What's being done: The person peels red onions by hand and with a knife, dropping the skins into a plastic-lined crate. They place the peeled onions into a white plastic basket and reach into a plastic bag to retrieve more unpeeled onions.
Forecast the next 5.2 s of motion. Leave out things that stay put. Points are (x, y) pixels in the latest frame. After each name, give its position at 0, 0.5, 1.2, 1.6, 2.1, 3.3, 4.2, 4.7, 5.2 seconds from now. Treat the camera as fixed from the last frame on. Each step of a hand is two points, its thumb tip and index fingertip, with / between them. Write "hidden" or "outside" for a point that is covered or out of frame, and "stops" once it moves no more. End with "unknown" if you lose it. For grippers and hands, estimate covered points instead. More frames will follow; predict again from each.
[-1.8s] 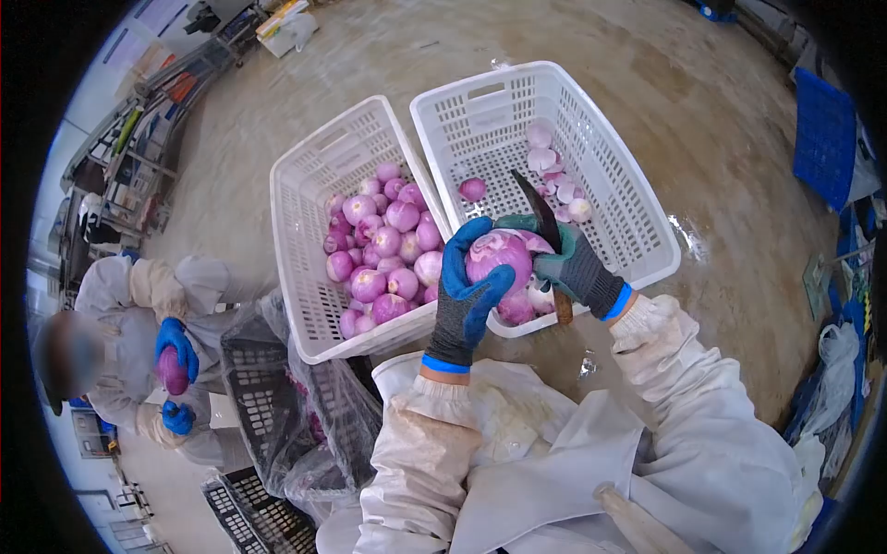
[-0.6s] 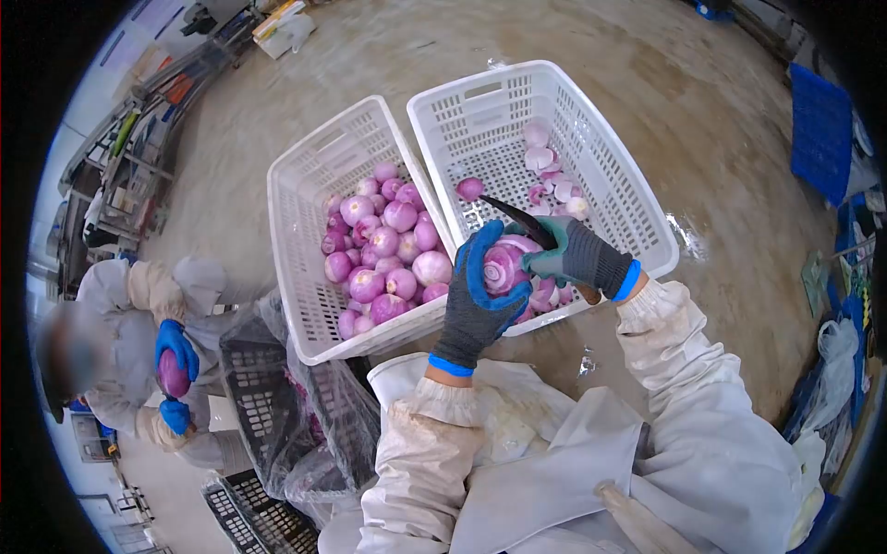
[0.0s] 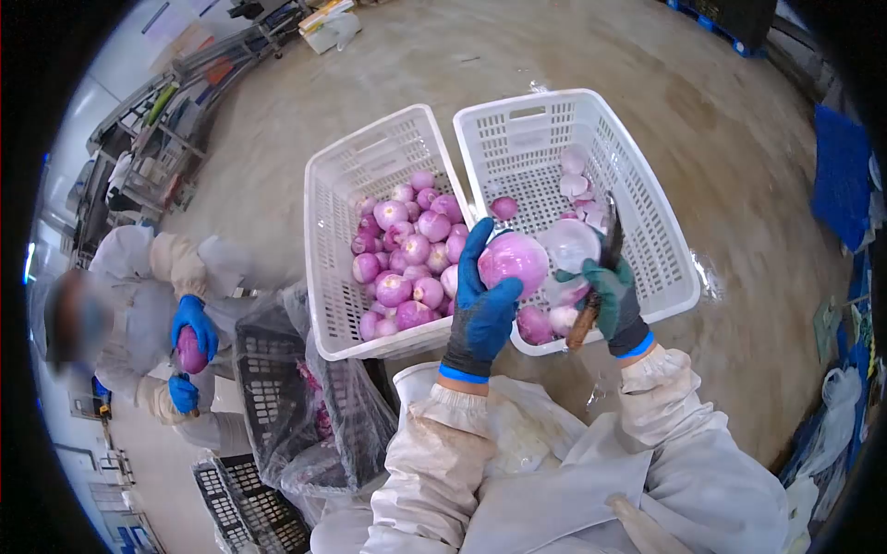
peeled purple onion: (513, 265) (522, 273) (285, 452) (263, 514) (261, 522) (253, 511) (267, 515) (262, 524) (258, 508)
curved knife with wooden handle: (607, 263) (592, 264) (325, 459) (283, 517) (279, 503) (245, 498) (261, 510) (270, 456) (269, 489)
left hand: (522, 284)/(487, 227) (528, 304)/(499, 226) (297, 481)/(259, 418) (280, 530)/(239, 493) (261, 535)/(248, 498) (253, 526)/(238, 490) (247, 527)/(255, 494) (245, 534)/(252, 493) (265, 520)/(241, 487)
right hand: (583, 265)/(576, 243) (556, 276)/(552, 240) (340, 460)/(312, 451) (297, 518)/(284, 513) (288, 502)/(277, 497) (249, 509)/(231, 488) (268, 506)/(236, 497) (276, 471)/(264, 454) (274, 500)/(251, 481)

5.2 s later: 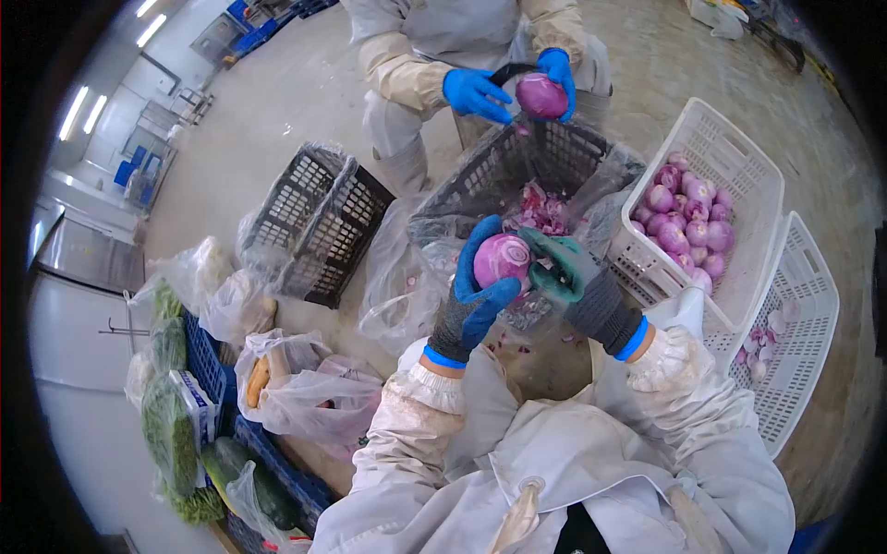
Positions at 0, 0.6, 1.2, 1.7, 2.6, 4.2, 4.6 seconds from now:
peeled purple onion: (502, 263) (493, 262) (491, 260) (488, 258) (490, 248) (752, 257) (735, 264)
curved knife with wooden handle: (547, 263) (554, 271) (561, 279) (535, 291) (541, 243) (735, 317) (719, 325)
left hand: (514, 285)/(491, 223) (508, 279)/(474, 222) (475, 279)/(481, 218) (482, 281)/(482, 219) (481, 259)/(476, 216) (736, 288)/(739, 235) (699, 233)/(699, 223)
right hand: (535, 276)/(530, 234) (553, 250)/(555, 220) (545, 266)/(524, 285) (519, 270)/(503, 303) (519, 253)/(523, 235) (785, 264)/(742, 238) (768, 270)/(726, 253)

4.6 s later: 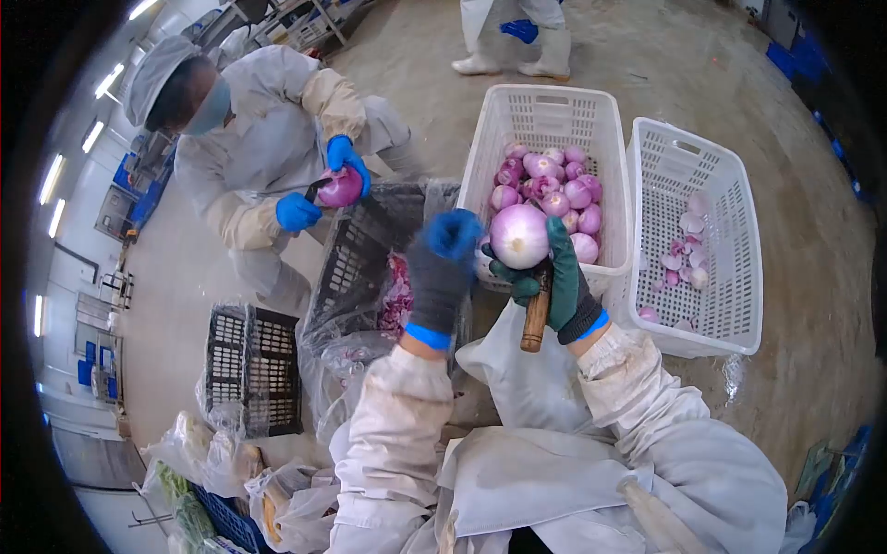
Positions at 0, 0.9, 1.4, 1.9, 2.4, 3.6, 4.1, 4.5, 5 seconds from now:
curved knife with wooden handle: (538, 299) (454, 273) (415, 261) (380, 385) (383, 391) (419, 372) (414, 381) (379, 397) (391, 418)
empty clear plastic bag: (255, 403) (255, 403) (294, 405) (342, 464) outside hidden hidden hidden hidden
plastic bag of unpeeled onions: (319, 510) (319, 510) (319, 510) (319, 510) (317, 516) (332, 414) stops
left hand: (470, 235)/(467, 225) (325, 475)/(324, 472) (363, 423)/(343, 412) (414, 525)/(415, 524) (355, 519)/(332, 518) (328, 348)/(325, 346) (328, 431)/(310, 436) (351, 422)/(347, 414) (315, 409)/(304, 404)
right hand: (558, 215)/(510, 231) (588, 239)/(589, 226) (405, 278)/(415, 265) (379, 398)/(385, 391) (379, 403)/(389, 397) (414, 384)/(421, 382) (411, 399)/(414, 388) (380, 408)/(376, 400) (383, 425)/(391, 422)

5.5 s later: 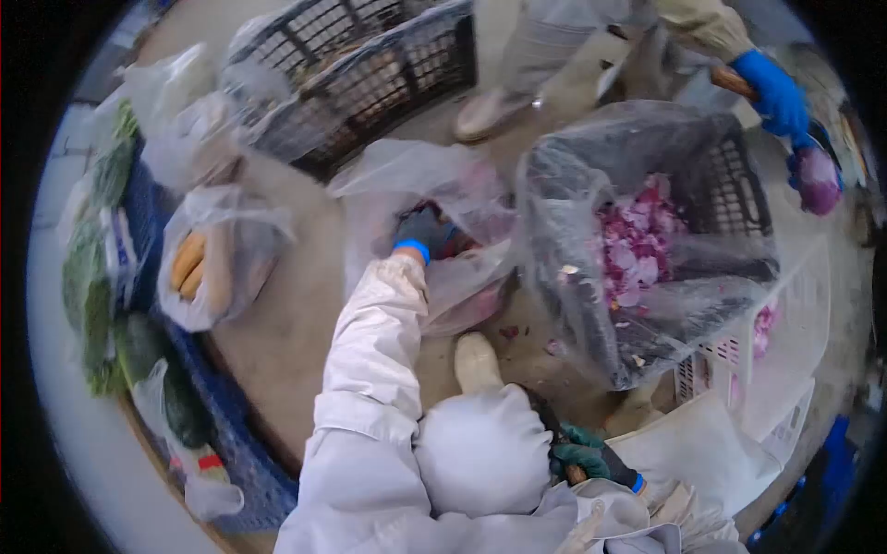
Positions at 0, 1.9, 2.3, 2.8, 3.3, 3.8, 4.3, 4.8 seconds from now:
curved knife with wooden handle: (553, 432) (745, 353) (723, 359) (713, 314) (725, 309) (706, 310) (711, 321) (702, 311)
plastic bag of unpeeled onions: (427, 233) (447, 258) stops
red onion with papery skin: hidden (727, 342) (730, 321) (724, 333) (723, 328) (713, 324) (722, 334) (723, 326)
left hand: (448, 231)/(437, 214) (692, 296)/(692, 276) (675, 277)/(677, 245) (677, 278)/(677, 251) (673, 272)/(664, 230) (662, 268)/(663, 234) (672, 278)/(674, 247) (675, 276)/(670, 243)
right hand: (558, 449)/(545, 433) (741, 364)/(751, 324) (714, 388)/(755, 338) (704, 366)/(720, 320) (712, 348)/(706, 310) (702, 356)/(687, 328) (708, 369)/(718, 335) (702, 358)/(710, 332)

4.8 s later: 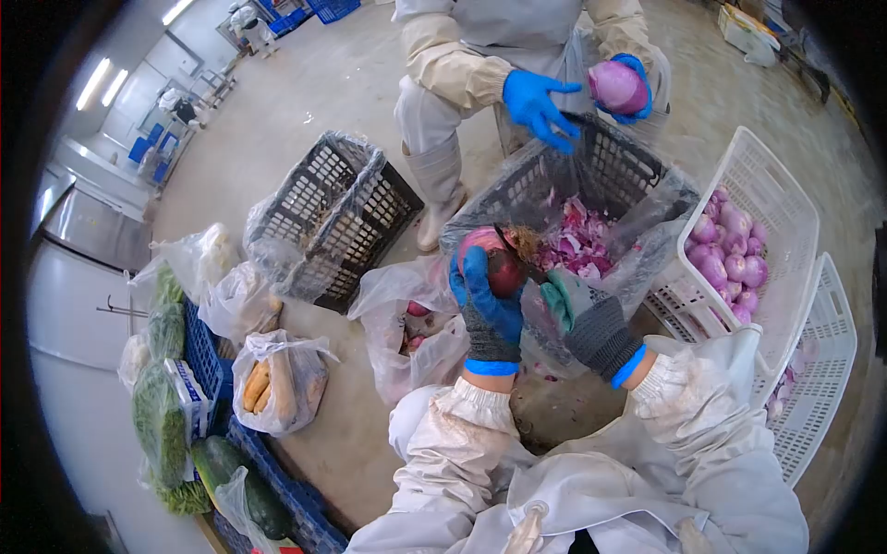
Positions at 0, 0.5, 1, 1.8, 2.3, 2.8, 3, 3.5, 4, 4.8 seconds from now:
curved knife with wooden handle: (527, 266) (546, 253) (558, 269) (620, 252) (565, 283) (572, 286) (566, 296) (620, 262) (621, 249) (589, 291)
red onion with papery skin: (492, 262) (524, 273) (512, 263) (565, 263) (529, 278) (529, 295) (541, 313) (532, 306) (546, 310) (534, 291)
left hand: (471, 258)/(482, 244) (509, 268)/(505, 254) (479, 257)/(496, 240) (532, 268)/(543, 249) (523, 278)/(507, 247) (521, 292)/(515, 263) (528, 308)/(523, 277) (503, 311)/(515, 269) (500, 298)/(535, 276) (497, 278)/(530, 265)
right hand: (553, 294)/(551, 276) (564, 289)/(567, 278) (581, 308)/(582, 293) (592, 273)/(597, 244) (583, 307)/(587, 277) (588, 307)/(594, 289) (587, 313)/(586, 293) (603, 290)/(595, 265) (605, 281)/(593, 259) (571, 303)/(568, 261)

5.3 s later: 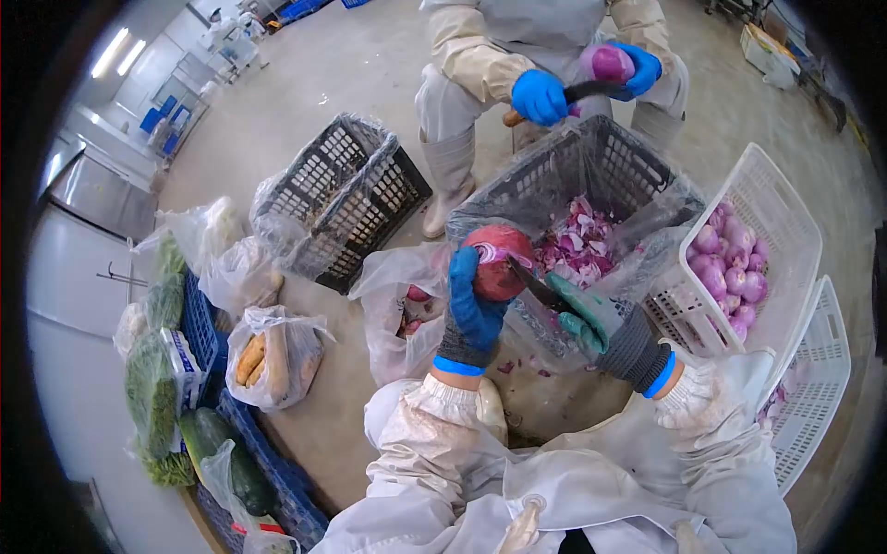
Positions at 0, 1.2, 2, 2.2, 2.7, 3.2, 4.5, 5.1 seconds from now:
curved knife with wooden handle: (549, 296) (564, 287) (637, 240) (649, 232) (559, 285) (615, 239) (604, 260) (559, 284)
red onion with papery skin: (498, 262) (512, 268) (530, 282) (521, 283) (538, 282) (543, 291) (545, 282) (507, 264)
left hand: (460, 253)/(485, 236) (478, 259)/(498, 241) (482, 265)/(528, 251) (469, 260)/(533, 249) (502, 264)/(538, 254) (498, 271)/(539, 259) (501, 261)/(539, 253) (502, 262)/(482, 232)
right hand: (567, 315)/(555, 275) (572, 306)/(561, 281) (618, 248)/(618, 219) (628, 235)/(637, 210) (573, 300)/(565, 255) (604, 257)/(597, 228) (581, 280)/(585, 233) (581, 308)/(568, 274)

